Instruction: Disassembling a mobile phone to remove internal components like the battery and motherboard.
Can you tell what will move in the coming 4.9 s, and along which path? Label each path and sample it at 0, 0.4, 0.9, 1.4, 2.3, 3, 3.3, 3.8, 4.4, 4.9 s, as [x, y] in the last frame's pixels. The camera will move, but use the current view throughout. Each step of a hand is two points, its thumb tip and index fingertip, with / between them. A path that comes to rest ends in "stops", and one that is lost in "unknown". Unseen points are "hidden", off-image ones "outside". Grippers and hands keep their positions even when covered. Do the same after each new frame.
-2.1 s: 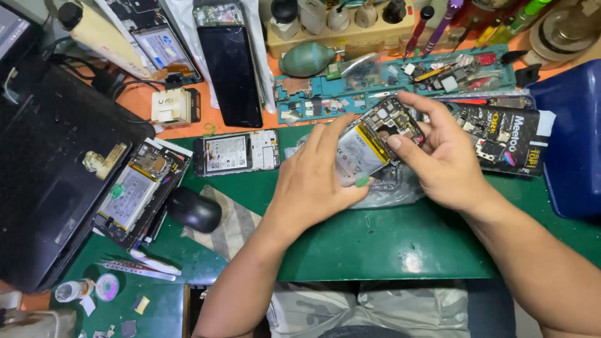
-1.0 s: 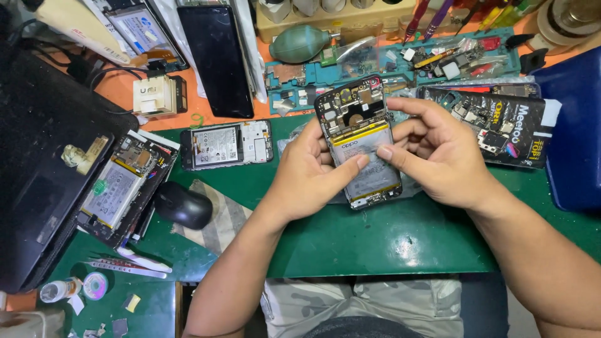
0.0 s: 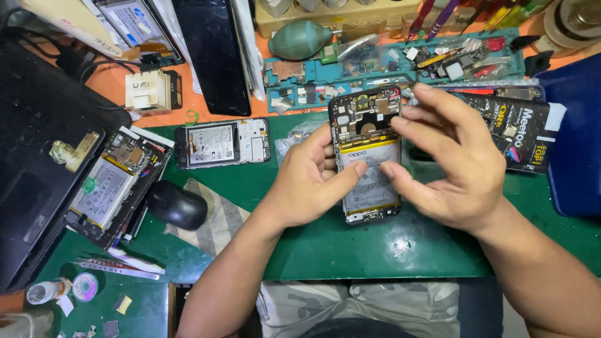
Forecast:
opened Oppo phone with silver battery: [366, 156] [369, 160] [361, 168] [354, 153] [360, 152] [383, 159] [383, 168] [382, 188] [374, 194] [371, 181]
black phone motherboard: [364, 113] [371, 120] [331, 135] [321, 129] [323, 132] [372, 120] [371, 123] [375, 151] [365, 149] [360, 142]
left hand: [363, 166]/[365, 132] [365, 167]/[370, 137] [344, 143]/[358, 142] [332, 137]/[351, 108] [333, 142]/[349, 97] [346, 140]/[366, 136] [341, 137]/[362, 139] [370, 168]/[378, 157] [360, 160]/[370, 146] [354, 151]/[365, 135]
right hand: [386, 162]/[400, 122] [416, 130]/[418, 114] [425, 141]/[407, 109] [360, 194]/[364, 147] [366, 188]/[368, 151] [425, 130]/[417, 112] [428, 132]/[416, 117] [405, 155]/[405, 137] [425, 143]/[400, 132] [412, 172]/[413, 148]

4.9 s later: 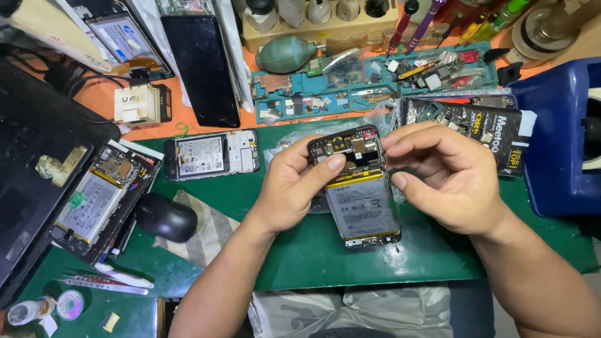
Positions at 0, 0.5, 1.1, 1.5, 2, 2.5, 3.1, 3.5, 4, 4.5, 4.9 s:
opened Oppo phone with silver battery: [357, 188] [351, 174] [352, 183] [348, 185] [335, 176] [352, 196] [346, 184] [348, 180] stops
black phone motherboard: [346, 150] [352, 134] [363, 146] [351, 141] [325, 123] [371, 143] [361, 144] stops
left hand: [340, 159]/[351, 144] [360, 176]/[349, 133] [362, 180]/[334, 99] [333, 147]/[347, 150] [308, 133]/[315, 142] [339, 153]/[323, 98] [325, 149]/[331, 108] [344, 151]/[358, 132] [345, 153]/[360, 133] [344, 168]/[355, 131] [347, 155]/[363, 137]
right hand: [395, 178]/[396, 155] [382, 151]/[382, 125] [392, 152]/[406, 128] [404, 151]/[384, 131] [398, 156]/[402, 162] [400, 152]/[403, 133] [390, 148]/[392, 137] [387, 144]/[393, 134] [388, 144]/[395, 138] [392, 144]/[400, 136] [388, 144]/[395, 139]

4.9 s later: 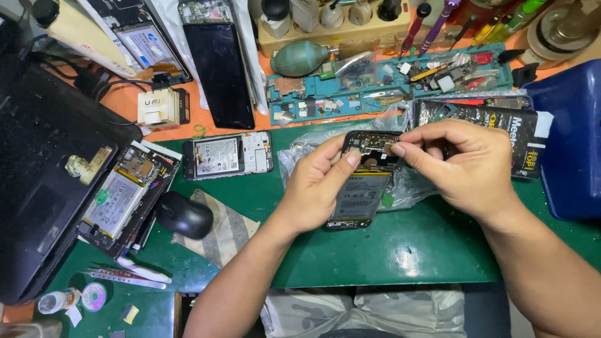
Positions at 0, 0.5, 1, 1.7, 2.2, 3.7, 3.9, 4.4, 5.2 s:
opened Oppo phone with silver battery: [361, 180] [365, 184] [351, 175] [347, 175] [345, 177] [357, 168] [357, 171] [349, 161] [343, 158]
black phone motherboard: [372, 148] [372, 150] [331, 139] [330, 141] [333, 144] [329, 150] [328, 151] [318, 141] [314, 138]
left hand: [356, 155]/[372, 138] [353, 153]/[364, 149] [334, 140]/[347, 110] [338, 146]/[350, 109] [341, 149]/[350, 111] [335, 166]/[336, 109] [334, 163]/[337, 108] [322, 154]/[327, 98] [320, 149]/[324, 98]
right hand: [397, 145]/[404, 140] [394, 160]/[395, 147] [376, 184]/[367, 151] [358, 194]/[351, 157] [357, 195]/[351, 161] [350, 207]/[350, 162] [351, 204]/[349, 162] [340, 221]/[337, 169] [335, 228]/[331, 165]

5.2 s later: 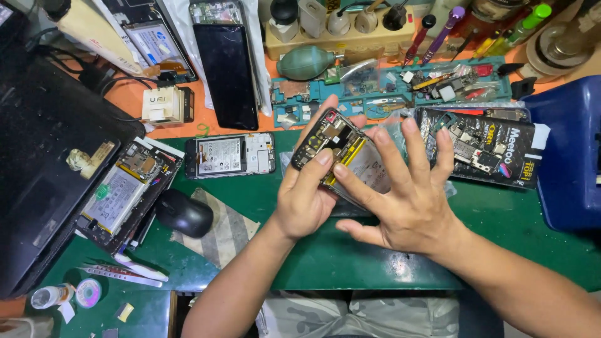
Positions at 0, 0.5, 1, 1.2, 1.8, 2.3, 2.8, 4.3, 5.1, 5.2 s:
opened Oppo phone with silver battery: [349, 161] [350, 166] [350, 165] [351, 166] [352, 164] [336, 141] [303, 129] [296, 137] [299, 136] [294, 135]
black phone motherboard: [321, 141] [323, 152] [323, 152] [325, 153] [328, 151] [297, 119] [262, 120] [253, 128] [245, 130] [239, 129]
black braided multi-head charging cable: hidden hidden hidden hidden hidden hidden hidden [497, 150] [468, 166] [469, 169]
left hand: [328, 151]/[332, 101] [330, 165]/[331, 108] [328, 167]/[330, 107] [332, 169]/[333, 109] [336, 165]/[339, 108] [351, 159]/[309, 84] [323, 132]/[310, 99] [300, 141]/[299, 102] [318, 146]/[286, 88] [311, 144]/[279, 87]
right hand: [338, 230]/[337, 168] [341, 236]/[344, 168] [343, 232]/[349, 167] [343, 229]/[349, 162] [342, 227]/[350, 161] [377, 190]/[385, 127] [589, 277]/outside [434, 151]/[436, 131] [426, 133]/[393, 133] [439, 132]/[391, 123]

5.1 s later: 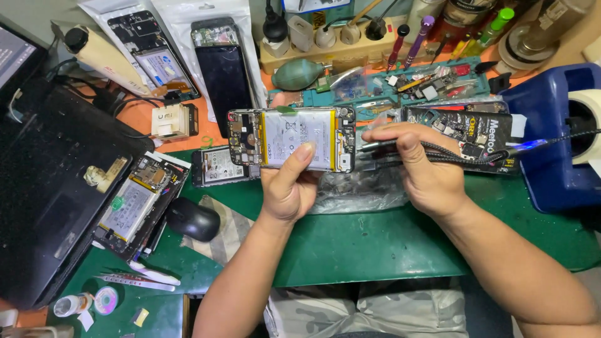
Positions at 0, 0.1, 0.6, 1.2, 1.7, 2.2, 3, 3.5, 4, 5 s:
opened Oppo phone with silver battery: [291, 139] [286, 138] [285, 137] [298, 145] [300, 147] [296, 147] [298, 139] [300, 130] [344, 154] [352, 156]
black phone motherboard: [243, 137] [239, 137] [236, 137] [246, 147] [250, 153] [243, 154] [243, 132] [250, 111] [328, 125] [338, 132]
black braided multi-head charging cable: [437, 153] [438, 156] [446, 132] [448, 137] [445, 142] [443, 136] [468, 183] [475, 181] [470, 175] [464, 176]
left hand: [308, 146]/[277, 99] [302, 145]/[271, 98] [301, 145]/[269, 96] [324, 153]/[280, 104] [332, 154]/[287, 106] [328, 154]/[281, 105] [322, 153]/[312, 131] [315, 145]/[307, 121] [359, 179]/[355, 174] [362, 183]/[361, 170]
right hand: [397, 127]/[372, 131] [408, 126]/[370, 122] [403, 137]/[396, 112] [400, 128]/[400, 113] [392, 134]/[395, 116] [398, 134]/[404, 99] [374, 164]/[375, 151] [362, 176]/[379, 171] [363, 187]/[388, 132] [360, 183]/[371, 140]

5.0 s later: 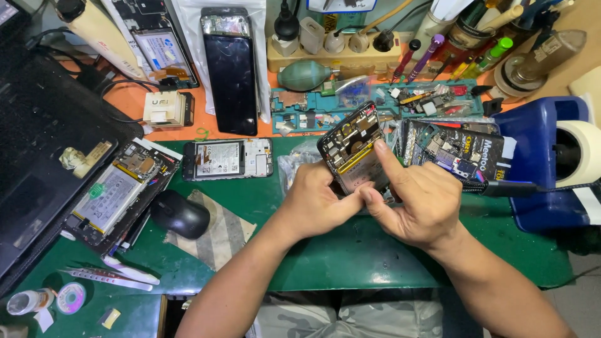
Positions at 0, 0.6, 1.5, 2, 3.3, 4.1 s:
opened Oppo phone with silver battery: [361, 160] [364, 158] [304, 123] [305, 123] [304, 124] [317, 130]
black phone motherboard: [348, 134] [356, 140] [256, 101] [256, 101] [253, 104] [269, 107]
left hand: [368, 187]/[367, 174] [368, 187]/[366, 172] [321, 134]/[306, 108] [322, 135]/[307, 109] [330, 142]/[314, 118] [340, 151]/[325, 123]
right hand: [366, 187]/[382, 145] [357, 189]/[377, 145] [383, 161]/[376, 150] [383, 166]/[376, 151] [381, 163]/[375, 151] [379, 174]/[384, 164]

